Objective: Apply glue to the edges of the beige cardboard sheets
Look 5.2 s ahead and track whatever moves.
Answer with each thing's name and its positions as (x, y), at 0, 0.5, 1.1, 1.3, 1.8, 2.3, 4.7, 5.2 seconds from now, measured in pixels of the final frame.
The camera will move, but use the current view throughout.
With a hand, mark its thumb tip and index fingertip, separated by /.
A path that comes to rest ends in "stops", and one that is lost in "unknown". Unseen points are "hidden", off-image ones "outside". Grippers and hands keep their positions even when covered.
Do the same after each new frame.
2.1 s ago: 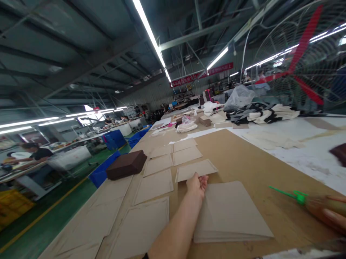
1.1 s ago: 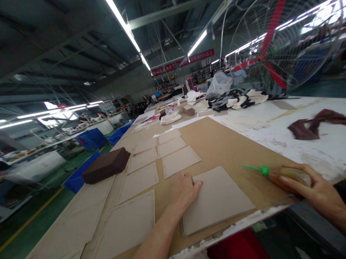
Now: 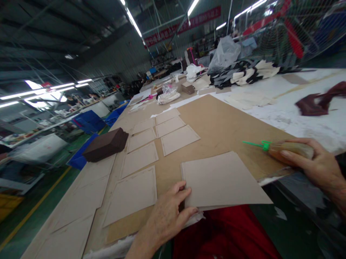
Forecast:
glue bottle with green nozzle: (288, 151) (285, 159) (279, 174) (277, 174) (269, 167) (273, 160) (239, 146) (235, 167)
beige cardboard sheet: (222, 180) (216, 178) (211, 155) (213, 153) (217, 158) (223, 166) (227, 171) (239, 197)
stack of beige cardboard sheets: (222, 185) (223, 197) stops
left hand: (195, 210)/(195, 191) (181, 188)/(182, 184) (177, 174)/(171, 168) (179, 171)/(173, 166) (195, 172)/(187, 164) (213, 173)/(211, 169) (218, 179)/(215, 171) (227, 204)/(222, 201)

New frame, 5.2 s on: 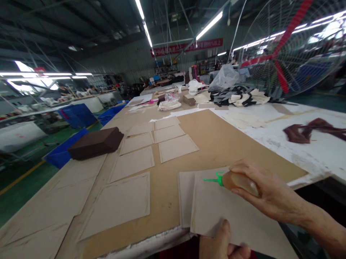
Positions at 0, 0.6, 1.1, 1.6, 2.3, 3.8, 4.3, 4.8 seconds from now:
glue bottle with green nozzle: (238, 182) (231, 189) (226, 178) (252, 177) (236, 174) (256, 177) (288, 182) (293, 185)
beige cardboard sheet: (235, 214) (238, 222) (238, 215) (237, 211) (236, 212) (233, 212) (232, 209) (227, 209)
right hand: (235, 189)/(230, 175) (227, 193)/(221, 182) (226, 183)/(222, 174) (249, 183)/(248, 175) (234, 181)/(233, 172) (256, 185)/(250, 174) (283, 188)/(277, 174) (291, 191)/(285, 175)

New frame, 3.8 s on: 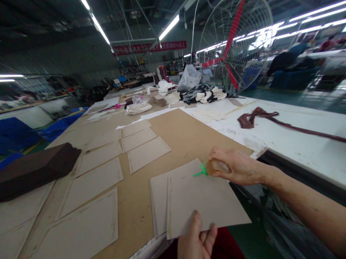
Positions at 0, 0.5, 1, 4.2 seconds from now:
glue bottle with green nozzle: (216, 168) (239, 165) (243, 166) (293, 220)
beige cardboard sheet: (204, 204) (204, 202) (199, 204) (196, 202)
left hand: (199, 214)/(194, 211) (199, 214)/(193, 210) (194, 219)/(190, 215) (195, 216)/(190, 209)
right hand: (217, 174)/(211, 166) (236, 171)/(232, 160) (242, 172)/(237, 160) (292, 230)/(269, 203)

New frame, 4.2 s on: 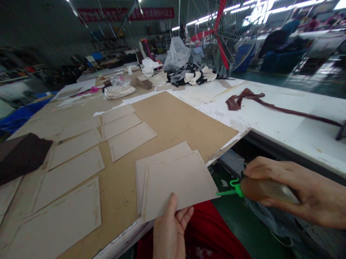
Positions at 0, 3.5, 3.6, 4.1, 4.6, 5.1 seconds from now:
glue bottle with green nozzle: (264, 190) (224, 131) (225, 131) (225, 131) (222, 132) (221, 134)
beige cardboard sheet: (177, 183) (145, 102) stops
beige cardboard sheet: hidden (166, 172) (166, 172) (166, 172) (166, 172) (176, 171)
right hand: (262, 198)/(244, 178) (224, 130)/(228, 126) (223, 130)/(227, 126) (222, 129)/(226, 126) (220, 131)/(223, 127) (219, 133)/(222, 129)

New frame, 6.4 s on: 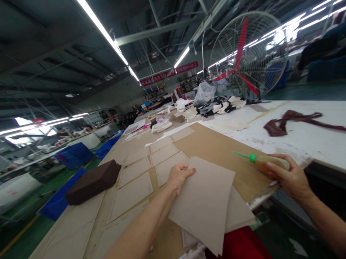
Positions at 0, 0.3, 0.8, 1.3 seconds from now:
beige cardboard sheet: (204, 201) (210, 207) (203, 176) (187, 156)
left hand: (196, 168)/(193, 169) (197, 171)/(197, 176) (185, 156)/(184, 161) (167, 148)/(167, 148)
right hand: (266, 164)/(270, 158) (266, 164)/(270, 158) (268, 163)/(271, 157) (272, 159)/(271, 156)

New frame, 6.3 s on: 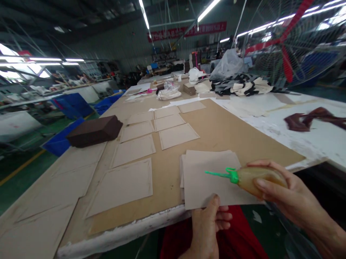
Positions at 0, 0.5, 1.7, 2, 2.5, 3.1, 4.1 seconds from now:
glue bottle with green nozzle: (257, 195) (224, 190) (223, 195) (221, 187) (219, 177) (211, 159) (216, 153)
beige cardboard sheet: (214, 178) (212, 173) (213, 172) (211, 172) (218, 179) (219, 183) (222, 182)

